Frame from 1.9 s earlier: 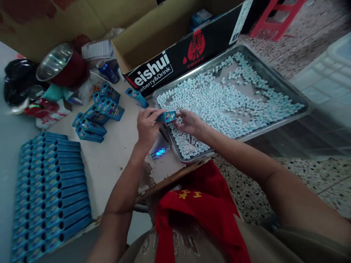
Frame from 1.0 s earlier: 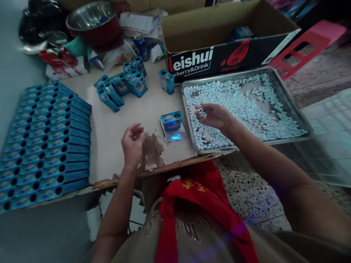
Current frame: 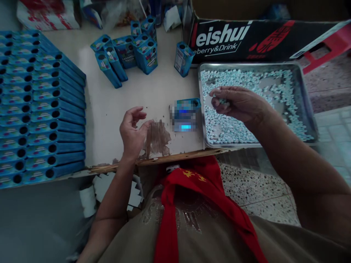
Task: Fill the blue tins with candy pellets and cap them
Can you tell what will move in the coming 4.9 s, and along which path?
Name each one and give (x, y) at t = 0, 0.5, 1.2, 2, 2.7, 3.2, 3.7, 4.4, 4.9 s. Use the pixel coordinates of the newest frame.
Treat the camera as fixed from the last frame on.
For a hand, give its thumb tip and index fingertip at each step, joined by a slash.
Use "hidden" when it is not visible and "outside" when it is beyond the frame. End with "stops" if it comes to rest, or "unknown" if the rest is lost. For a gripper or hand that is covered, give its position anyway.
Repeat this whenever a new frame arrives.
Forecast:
blue candy tin: (187, 109) (187, 109) (206, 98) (187, 108) stops
handful of candy pellets: hidden hidden (207, 108) (215, 106) (218, 98) (219, 99) (216, 102) (212, 105) hidden
left hand: (154, 120)/(142, 110) (185, 115)/(172, 101) (199, 101)/(202, 94) (160, 119)/(147, 109) (153, 123)/(138, 114) (162, 121)/(152, 112) (162, 126)/(155, 111) (161, 131)/(153, 116) (159, 132)/(152, 118)
right hand: (211, 95)/(212, 96) (224, 107)/(224, 97) (209, 92)/(212, 98) (209, 107)/(213, 96) (214, 95)/(210, 92) (205, 91)/(206, 95) (187, 91)/(195, 103) (199, 100)/(199, 98) (191, 105)/(194, 100)

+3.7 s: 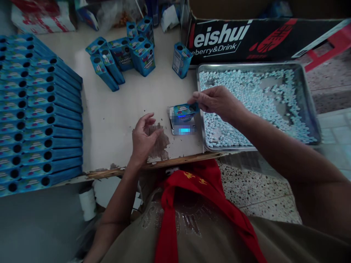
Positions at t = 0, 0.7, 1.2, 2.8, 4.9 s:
blue candy tin: (185, 112) (185, 112) (185, 112) (166, 96) (64, 61)
left hand: (161, 130)/(153, 115) (160, 135)/(152, 120) (158, 136)/(150, 122) (167, 99)/(166, 88) (126, 115)/(121, 109)
right hand: (185, 96)/(193, 107) (197, 105)/(198, 102) (189, 109)/(193, 104) (208, 107)/(206, 108) unknown

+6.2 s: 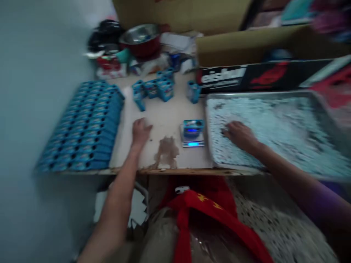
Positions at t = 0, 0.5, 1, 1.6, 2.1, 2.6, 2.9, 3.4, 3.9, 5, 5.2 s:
blue candy tin: (192, 129) (192, 129) (192, 129) (192, 129) (191, 126) (222, 108) (226, 107) (196, 116) (192, 126) stops
handful of candy pellets: hidden hidden (245, 128) (246, 119) (235, 117) (226, 118) (222, 119) (226, 119) (220, 117) hidden hidden
left hand: (152, 125)/(147, 120) (157, 129)/(152, 124) (154, 124)/(148, 119) (175, 132)/(165, 117) (194, 133)/(187, 121) (217, 108)/(224, 111) (219, 105)/(225, 108) (197, 121)/(187, 113) (172, 130)/(165, 121) (166, 129)/(156, 120) (174, 132)/(167, 122)

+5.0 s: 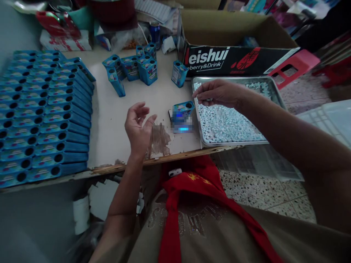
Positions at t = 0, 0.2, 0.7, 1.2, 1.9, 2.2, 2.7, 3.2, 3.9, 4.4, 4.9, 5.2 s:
blue candy tin: (183, 111) (183, 111) (183, 111) (149, 86) (82, 78) (82, 75) (82, 71) (82, 66) stops
blue candy tin: (116, 83) (116, 83) (116, 83) (116, 83) (113, 88) (128, 94) (182, 113) (184, 110) (184, 110) (184, 110) (219, 95) (223, 93)
handful of candy pellets: hidden hidden hidden hidden hidden hidden hidden hidden (231, 106) (218, 110) (214, 109) (211, 109)
left hand: (157, 115)/(144, 105) (165, 118)/(157, 106) (172, 118)/(165, 105) (151, 93)/(150, 81) (89, 71)/(84, 69) (101, 76)/(90, 65) (139, 117)/(140, 108) (150, 122)/(148, 116) (178, 127)/(171, 106) (179, 125)/(170, 108) (214, 97)/(219, 103) (219, 94)/(222, 96)
right hand: (189, 100)/(194, 97) (188, 98)/(193, 97) (191, 110)/(182, 98) (206, 106)/(206, 107) (119, 81)/(114, 84) (135, 92)/(139, 93) (190, 110)/(189, 111) (202, 126)/(199, 112) (227, 92)/(230, 102) (208, 109)/(210, 108) (211, 92)/(207, 103) (216, 92)/(211, 95)

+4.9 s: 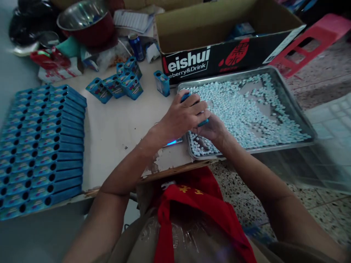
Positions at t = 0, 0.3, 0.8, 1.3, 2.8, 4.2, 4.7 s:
blue candy tin: (196, 111) (201, 108) (169, 111) (166, 128) stops
handful of candy pellets: (204, 118) (201, 118) (197, 118) (203, 119) hidden (179, 117) hidden
left hand: (196, 110)/(203, 115) (203, 105)/(206, 108) (170, 117)/(162, 106) (141, 132)/(131, 124) (153, 139)/(143, 124) (151, 136)/(145, 125) (155, 134)/(149, 123)
right hand: (195, 103)/(194, 113) (204, 100)/(199, 103) (195, 111)/(199, 109) (197, 113)/(197, 113) (165, 126)/(169, 121) (169, 115)/(170, 113) (160, 121)/(163, 117)

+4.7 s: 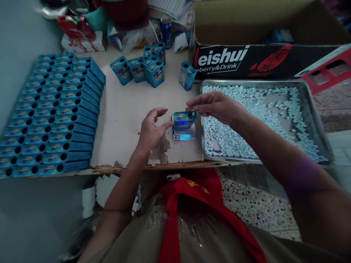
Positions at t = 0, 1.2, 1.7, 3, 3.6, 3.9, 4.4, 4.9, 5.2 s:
blue candy tin: (184, 120) (87, 53) (92, 62) (94, 60) stops
blue candy tin: (188, 76) (184, 92) (186, 110) (187, 118) (187, 118) (188, 117) (212, 109) (184, 118) (184, 120)
handful of candy pellets: hidden hidden hidden (242, 118) (228, 124) (229, 114) (228, 98) hidden hidden
left hand: (171, 123)/(167, 111) (97, 40)/(91, 38) (108, 57)/(96, 57) (156, 129)/(158, 117) (175, 131)/(172, 112) (189, 123)/(186, 111) (211, 117)/(210, 104) (185, 124)/(180, 114) (161, 125)/(153, 115)
right hand: (184, 110)/(186, 107) (193, 88)/(191, 89) (191, 110)/(192, 113) (237, 112)/(235, 121) (218, 119)/(222, 120) (227, 101)/(227, 113) (228, 81)/(214, 82) (236, 101)/(230, 106) (208, 131)/(205, 118)

